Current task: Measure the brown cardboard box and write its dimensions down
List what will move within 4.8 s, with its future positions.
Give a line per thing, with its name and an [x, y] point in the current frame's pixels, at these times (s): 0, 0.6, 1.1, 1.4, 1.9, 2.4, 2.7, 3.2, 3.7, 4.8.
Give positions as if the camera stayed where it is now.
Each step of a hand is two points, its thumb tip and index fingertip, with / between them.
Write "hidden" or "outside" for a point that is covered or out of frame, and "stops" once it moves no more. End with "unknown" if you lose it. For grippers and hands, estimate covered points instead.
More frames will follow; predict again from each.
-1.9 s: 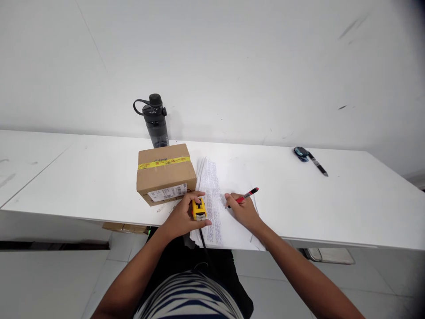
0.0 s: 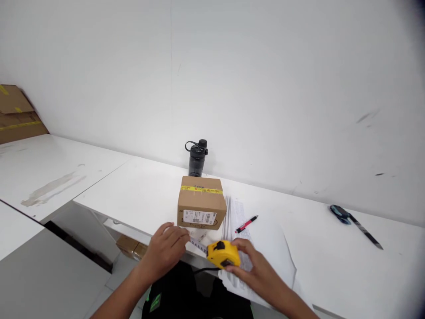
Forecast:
brown cardboard box with yellow tape: [201, 201] [201, 201] [201, 201] [201, 201] [201, 201] [201, 201] [201, 201] [201, 201] [201, 201] [190, 203]
yellow tape measure: [224, 254] [234, 190] [237, 191] [225, 206] [195, 208] [205, 229] [220, 245] [211, 216] [211, 216] [236, 217]
left hand: [182, 240]/[192, 239] [175, 191]/[183, 187] [176, 193]/[184, 190] [176, 197]/[182, 192] [182, 193]/[175, 186] [191, 209]/[190, 216] [199, 171]/[189, 175] [208, 180]/[196, 180] [206, 178]/[196, 182] [178, 202]/[182, 182]
right hand: [230, 264]/[229, 246] [241, 194]/[234, 180] [240, 199]/[237, 183] [229, 217]/[220, 201] [203, 217]/[189, 211] [207, 238]/[207, 239] [217, 250]/[217, 245] [208, 222]/[207, 203] [208, 223]/[208, 204] [226, 221]/[241, 205]

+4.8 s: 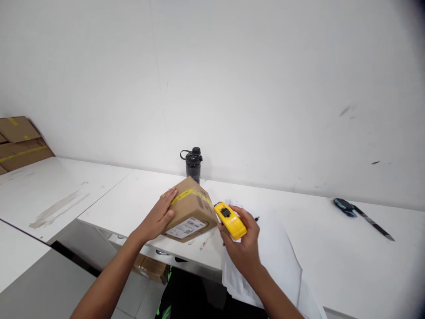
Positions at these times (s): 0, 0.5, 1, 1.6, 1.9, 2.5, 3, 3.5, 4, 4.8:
brown cardboard box with yellow tape: [189, 211] [176, 231] [181, 231] [186, 224] stops
yellow tape measure: [230, 222] [167, 196] [180, 203] [222, 214] [223, 215] [223, 216] [215, 211] [169, 199] [229, 278] [237, 246]
red and black pen: [256, 219] [256, 219] [256, 219] [256, 219] [256, 219] [256, 219] [256, 219] [256, 219] [256, 219] [301, 243]
left hand: [175, 212]/[178, 192] [164, 219]/[162, 206] [164, 219]/[165, 206] [165, 216]/[169, 204] [165, 216]/[168, 204] [165, 217]/[168, 205] [165, 216]/[168, 205] [163, 216]/[166, 205] [211, 311]/[207, 264] [243, 255]/[238, 243]
right hand: [222, 226]/[234, 209] [160, 202]/[164, 188] [172, 209]/[175, 196] [214, 220]/[220, 207] [215, 220]/[222, 207] [215, 220]/[222, 208] [206, 215]/[213, 204] [161, 205]/[174, 199] [235, 309]/[225, 264] [268, 230]/[263, 240]

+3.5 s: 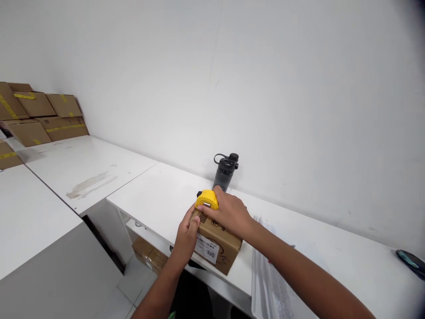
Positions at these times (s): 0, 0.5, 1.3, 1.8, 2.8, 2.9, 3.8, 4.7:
yellow tape measure: [207, 200] [285, 315] [273, 270] [270, 270] [271, 271] [271, 271] [271, 268] [276, 307]
red and black pen: [282, 257] [282, 257] [360, 302] [334, 298] [339, 298] [341, 299] [339, 293] [291, 267]
left hand: [197, 216]/[197, 204] outside/[249, 285] [282, 284]/[274, 267] [278, 283]/[267, 257] [280, 287]/[270, 263] [280, 286]/[270, 263] [279, 283]/[267, 261] unknown
right hand: [199, 205]/[211, 201] outside/[272, 293] [318, 264]/[306, 273] [297, 272]/[320, 296] [299, 273]/[321, 300] [300, 273]/[321, 300] [302, 272]/[318, 298] outside/[270, 287]

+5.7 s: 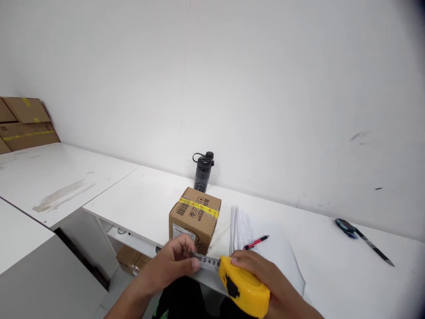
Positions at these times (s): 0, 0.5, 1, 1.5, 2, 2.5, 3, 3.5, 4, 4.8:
brown cardboard box with yellow tape: [195, 219] [195, 219] [195, 219] [195, 219] [195, 219] [195, 219] [195, 219] [171, 220] [188, 237] [189, 223]
yellow tape measure: [244, 286] [284, 238] [239, 217] [240, 235] [191, 239] [192, 238] [245, 245] [255, 225] [170, 201] [230, 228]
left hand: [199, 262]/[191, 255] [182, 189]/[172, 197] [192, 198]/[188, 208] [190, 186]/[181, 194] [222, 192]/[211, 196] [220, 192]/[212, 196] [241, 208]/[236, 216] [144, 203]/[160, 202] [168, 219]/[161, 204] [169, 219]/[168, 209]
right hand: [240, 288]/[233, 263] [277, 244]/[279, 221] [239, 222]/[238, 200] [233, 239]/[240, 210] [180, 250]/[198, 216] [184, 246]/[198, 219] [237, 260]/[261, 242] [253, 223]/[261, 211] [170, 207]/[163, 192] [234, 233]/[223, 217]

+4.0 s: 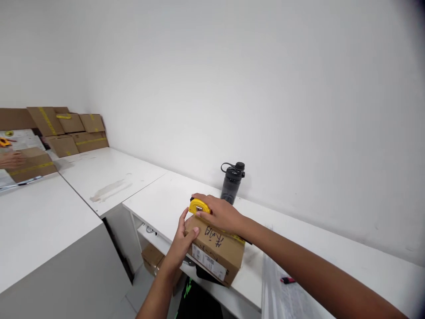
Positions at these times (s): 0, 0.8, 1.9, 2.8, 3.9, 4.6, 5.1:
brown cardboard box with yellow tape: [215, 247] [217, 231] stops
yellow tape measure: [200, 207] [267, 248] [224, 208] [296, 302] [284, 281] stops
red and black pen: [288, 280] [288, 280] [288, 280] [288, 280] [345, 291] [347, 289] [349, 290]
left hand: [197, 224]/[190, 208] [197, 224]/[196, 214] [194, 223]/[186, 210] [298, 298]/[296, 294] [284, 274]/[279, 277] stops
right hand: [200, 213]/[193, 197] [271, 255]/[257, 234] [224, 215]/[222, 195] [334, 282]/[320, 260] [307, 268]/[328, 296] [309, 268]/[322, 294] [311, 269]/[323, 294]

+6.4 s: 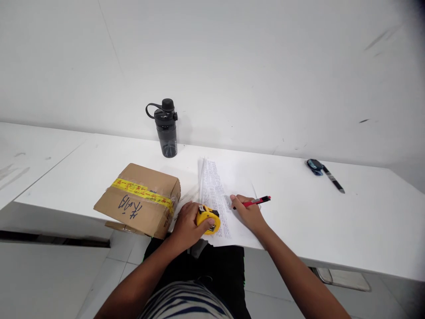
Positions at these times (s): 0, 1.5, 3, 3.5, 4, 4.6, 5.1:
brown cardboard box with yellow tape: [140, 200] [140, 200] [140, 200] [140, 200] [143, 207] stops
yellow tape measure: [209, 221] [165, 303] [293, 229] [263, 222] [240, 225] [193, 213] [185, 210]
red and black pen: [252, 203] [224, 191] stops
left hand: [211, 218]/[204, 217] outside/[150, 293] [107, 182]/[100, 191] [118, 184]/[112, 191] [118, 184]/[129, 167] [122, 182]/[129, 169] [120, 184]/[129, 171]
right hand: [231, 196]/[233, 210] [158, 311]/[165, 272] [298, 238]/[317, 217] unknown

